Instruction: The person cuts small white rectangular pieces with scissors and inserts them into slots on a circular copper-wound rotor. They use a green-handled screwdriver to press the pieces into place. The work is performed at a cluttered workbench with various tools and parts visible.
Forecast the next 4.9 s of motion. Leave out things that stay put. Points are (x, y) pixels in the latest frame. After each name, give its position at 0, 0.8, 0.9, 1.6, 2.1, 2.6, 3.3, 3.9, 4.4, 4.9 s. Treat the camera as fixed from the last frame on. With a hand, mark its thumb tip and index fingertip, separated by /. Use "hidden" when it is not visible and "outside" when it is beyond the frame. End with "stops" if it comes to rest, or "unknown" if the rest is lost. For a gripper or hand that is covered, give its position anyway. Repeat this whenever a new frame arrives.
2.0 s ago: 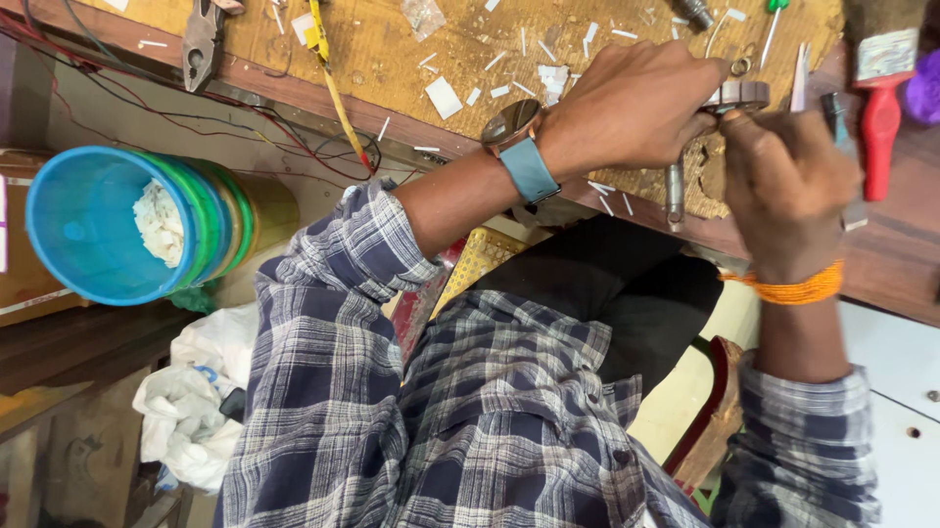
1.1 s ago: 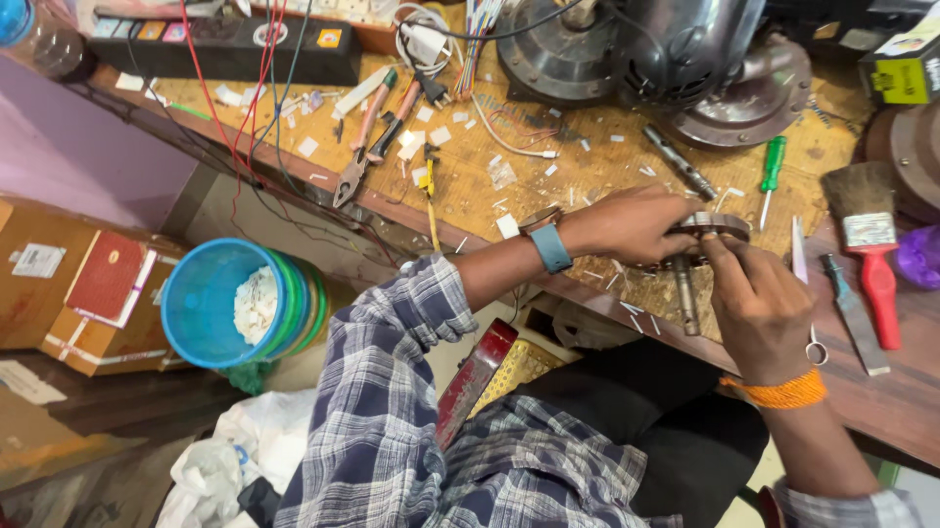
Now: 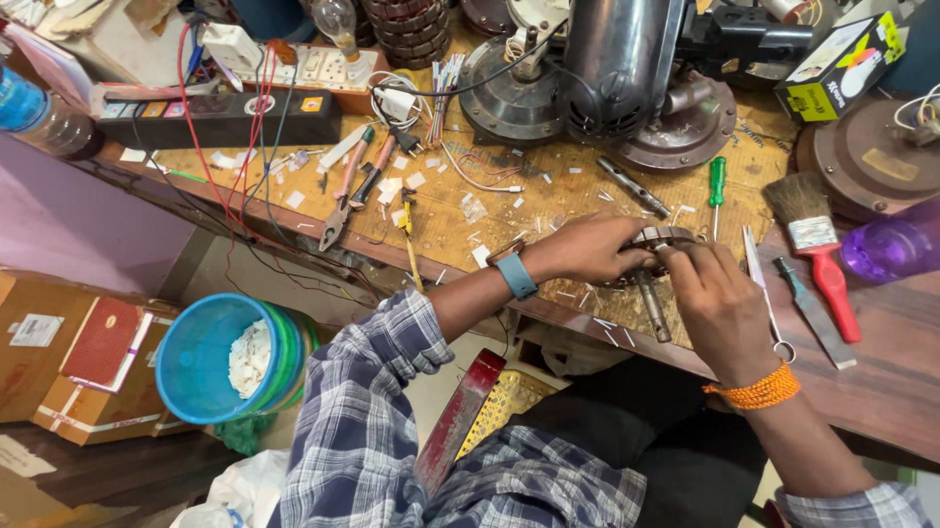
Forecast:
copper-wound rotor with shaft: (658, 241) (646, 244) (645, 249) (637, 269) (618, 280) (621, 281) (625, 281) (623, 282) (628, 270) (629, 276)
left hand: (650, 257)/(653, 234) (637, 259)/(654, 219) (636, 267)/(647, 236) (628, 297)/(649, 254) (618, 302)/(614, 256) (618, 298)/(615, 265) (625, 304)/(620, 267) (626, 298)/(614, 270) (632, 296)/(636, 253) (633, 298)/(635, 262)
right hand: (682, 271)/(670, 249) (666, 269)/(660, 264) (667, 274)/(661, 274) (644, 278)/(659, 255) (639, 294)/(642, 272) (622, 298)/(637, 274) (637, 291)/(648, 265) (629, 283)/(640, 268) (652, 292)/(653, 278) (648, 300)/(648, 289)

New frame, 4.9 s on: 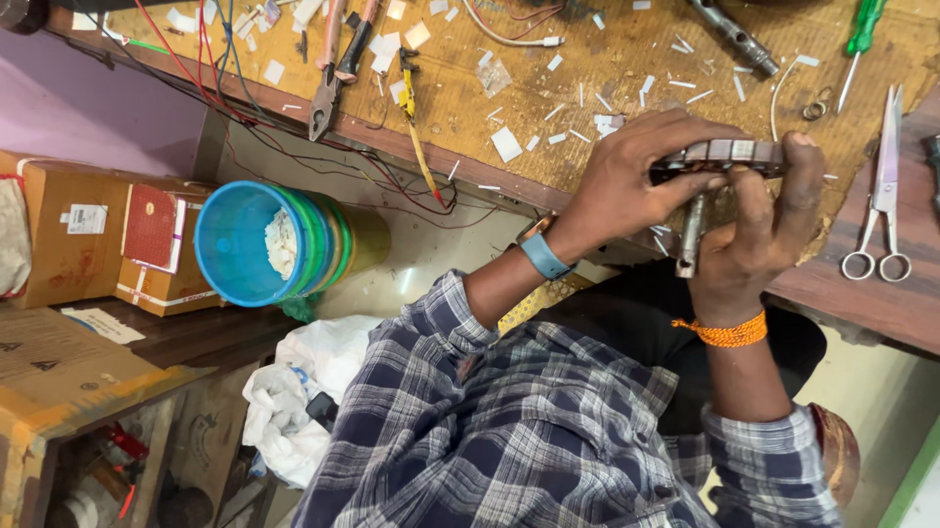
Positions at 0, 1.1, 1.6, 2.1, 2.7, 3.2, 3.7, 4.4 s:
copper-wound rotor with shaft: (717, 155) (699, 199) (712, 183) (741, 133) (729, 162) (755, 153) (749, 156) (742, 156)
green-handled screwdriver: (859, 44) (859, 44) (859, 44) (859, 44) outside (914, 248) (923, 235) (864, 256)
left hand: (718, 186)/(731, 135) (683, 236)/(688, 192) (689, 227)/(696, 181) (730, 160)/(738, 110) (702, 196)/(751, 132) (711, 191)/(749, 136) (720, 191)/(745, 134) (722, 189)/(761, 143)
right hand: (739, 187)/(743, 173) (730, 230)/(740, 185) (915, 166)/(881, 134) (928, 116)/(911, 112) (925, 100)/outside (858, 243)/(903, 232) (852, 208)/(888, 206) (814, 220)/(833, 218)

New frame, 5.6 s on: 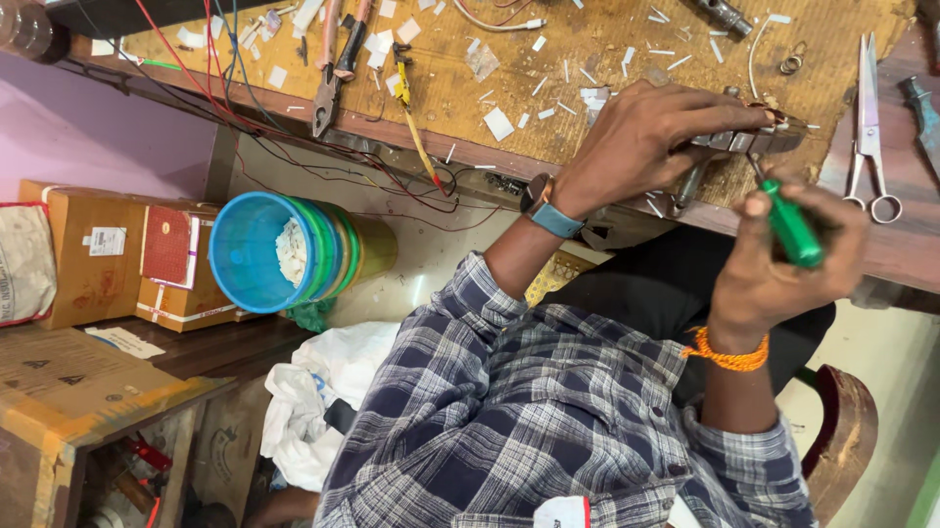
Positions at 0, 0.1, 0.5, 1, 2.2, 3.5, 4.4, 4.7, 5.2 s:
copper-wound rotor with shaft: (731, 135) (732, 132) (727, 139) (732, 141) (712, 126) hidden (727, 112) (729, 106) (722, 113)
green-handled screwdriver: (781, 213) (766, 225) (803, 218) (782, 212) (797, 19) stops
larger white paper rectangle: (498, 123) (498, 123) (498, 123) (498, 123) (498, 123) hidden (535, 75) (535, 86) (542, 77)
left hand: (726, 158)/(766, 114) (724, 155)/(768, 111) (718, 149)/(768, 112) (710, 145)/(771, 121) (685, 157)/(710, 104) (511, 99)/(492, 81) (529, 64)/(531, 28) (532, 72)/(538, 40) (534, 88)/(525, 39)
right hand: (760, 190)/(795, 192) (742, 203)/(781, 201) (787, 201)/(820, 198) (758, 189)/(779, 186) (720, 161)/(740, 96) unknown

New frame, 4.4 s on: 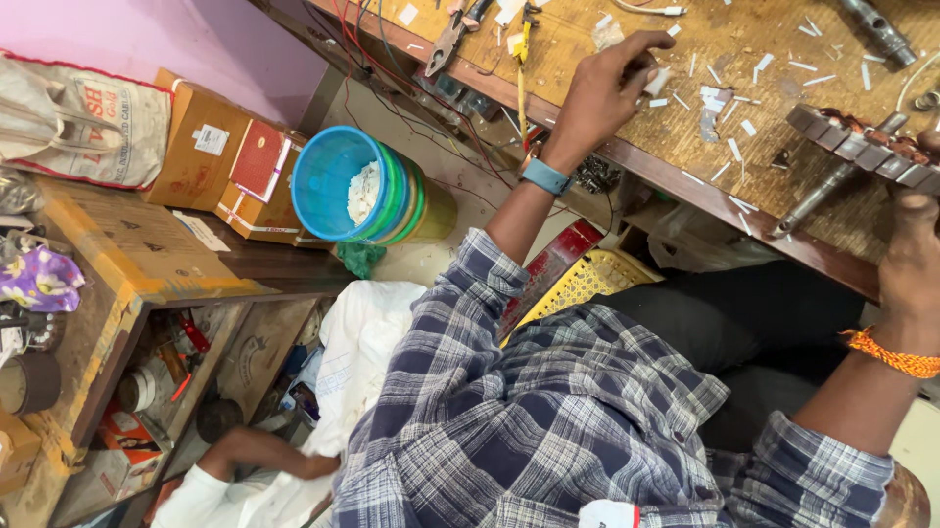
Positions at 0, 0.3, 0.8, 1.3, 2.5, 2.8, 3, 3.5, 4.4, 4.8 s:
copper-wound rotor with shaft: (869, 150) (873, 143) (865, 148) (929, 152) stops
steel scissors: hidden hidden hidden outside outside (883, 390) (829, 366) (785, 338) (777, 333) (761, 335)
small white paper piece: hidden hidden (646, 89) (623, 81) (764, 178) (817, 297) (852, 290) (827, 285) (816, 276) (801, 265)
left hand: (652, 70)/(667, 33) (653, 78)/(671, 47) (648, 95)/(655, 44) (638, 93)/(637, 70) (758, 187)/(781, 171) (814, 293)/(823, 290) (834, 288)/(855, 273) (829, 274)/(831, 268) (822, 263)/(819, 262) (805, 249)/(801, 251)
right hand: (874, 192)/(905, 149) (876, 191)/(906, 149) (883, 191)/(912, 149) outside (885, 378)/(915, 364) (779, 399)/(788, 390) (744, 408)/(747, 371) (708, 400)/(705, 345) (716, 395)/(708, 350) (705, 384)/(699, 365)

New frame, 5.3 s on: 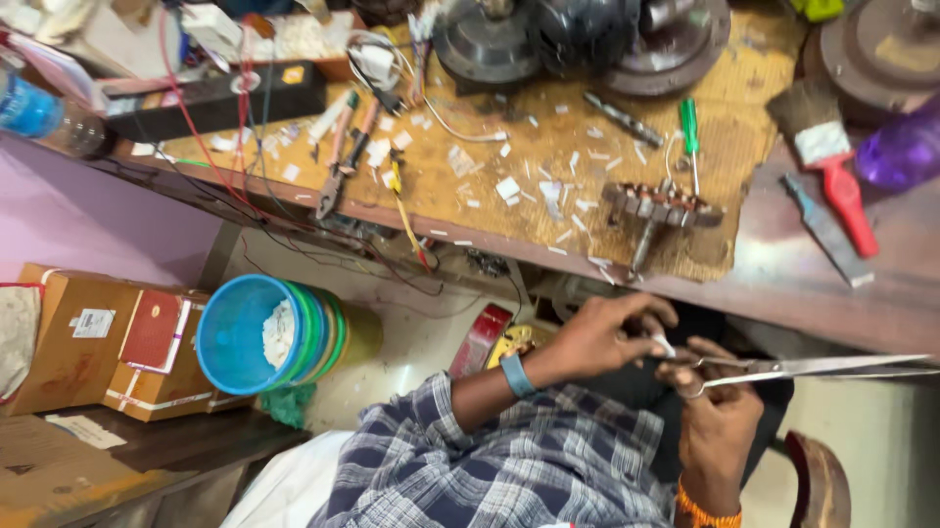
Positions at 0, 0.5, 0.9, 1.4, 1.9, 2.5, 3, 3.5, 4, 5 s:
steel scissors: (793, 368) (785, 375) (771, 384) (759, 368) (782, 394) (760, 387) (659, 366) (660, 356) (656, 355) (780, 377)
small white paper piece: (664, 346) hidden hidden hidden hidden (670, 305) (661, 306) (661, 306) (655, 307) (653, 318)
left hand: (659, 347)/(670, 322) (662, 363)/(678, 344) (660, 364)/(663, 360) (658, 368)/(671, 361) (664, 327)/(664, 328) (654, 299)/(664, 295) (657, 299)/(660, 295) (656, 297)/(658, 295) (652, 297)/(653, 297) (641, 315)/(645, 307)
right hand: (681, 367)/(698, 340) (674, 371)/(688, 360) (659, 369)/(678, 355) (666, 361)/(687, 350) (689, 367)/(710, 362) (690, 402)/(698, 379) (637, 443)/(621, 391) (632, 429)/(623, 382) (635, 429)/(626, 384) (700, 412)/(698, 363)

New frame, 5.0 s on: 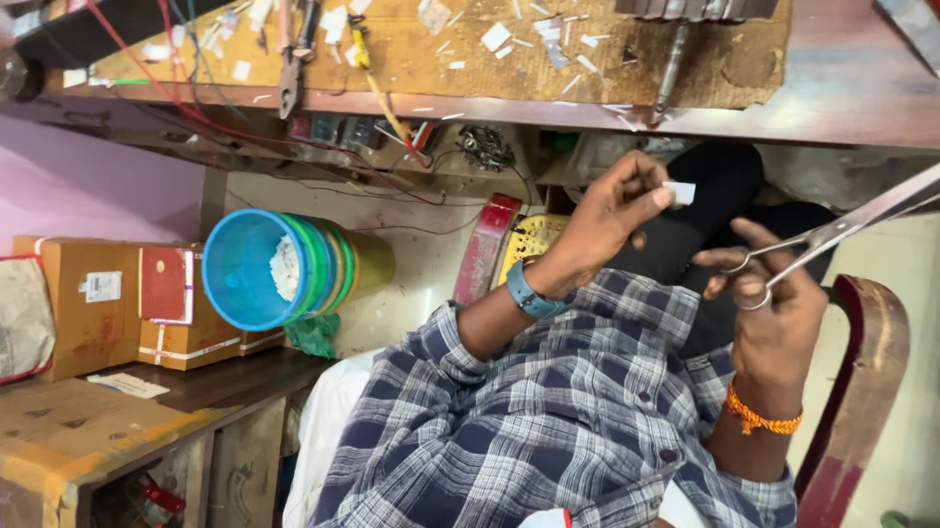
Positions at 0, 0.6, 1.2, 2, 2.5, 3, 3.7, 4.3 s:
steel scissors: (837, 232) (602, 320) (591, 324) (586, 314) (668, 280) (660, 293) (666, 313) (605, 334)
small white paper piece: (680, 192) (577, 278) (564, 278) (554, 265) (682, 215) (651, 242) (609, 255) (582, 290)
left hand: (667, 191)/(669, 182) (566, 275)/(573, 263) (557, 272)/(562, 267) (549, 259)/(557, 254) (629, 233)/(637, 211) (647, 234)/(653, 232) (598, 257)/(610, 247) (569, 286)/(576, 279)
right hand: (743, 285)/(734, 235) (585, 395)/(576, 351) (573, 394)/(568, 358) (572, 376)/(566, 362) (624, 342)/(628, 317) (620, 371)/(618, 332) (630, 405)/(615, 351) (606, 433)/(574, 366)

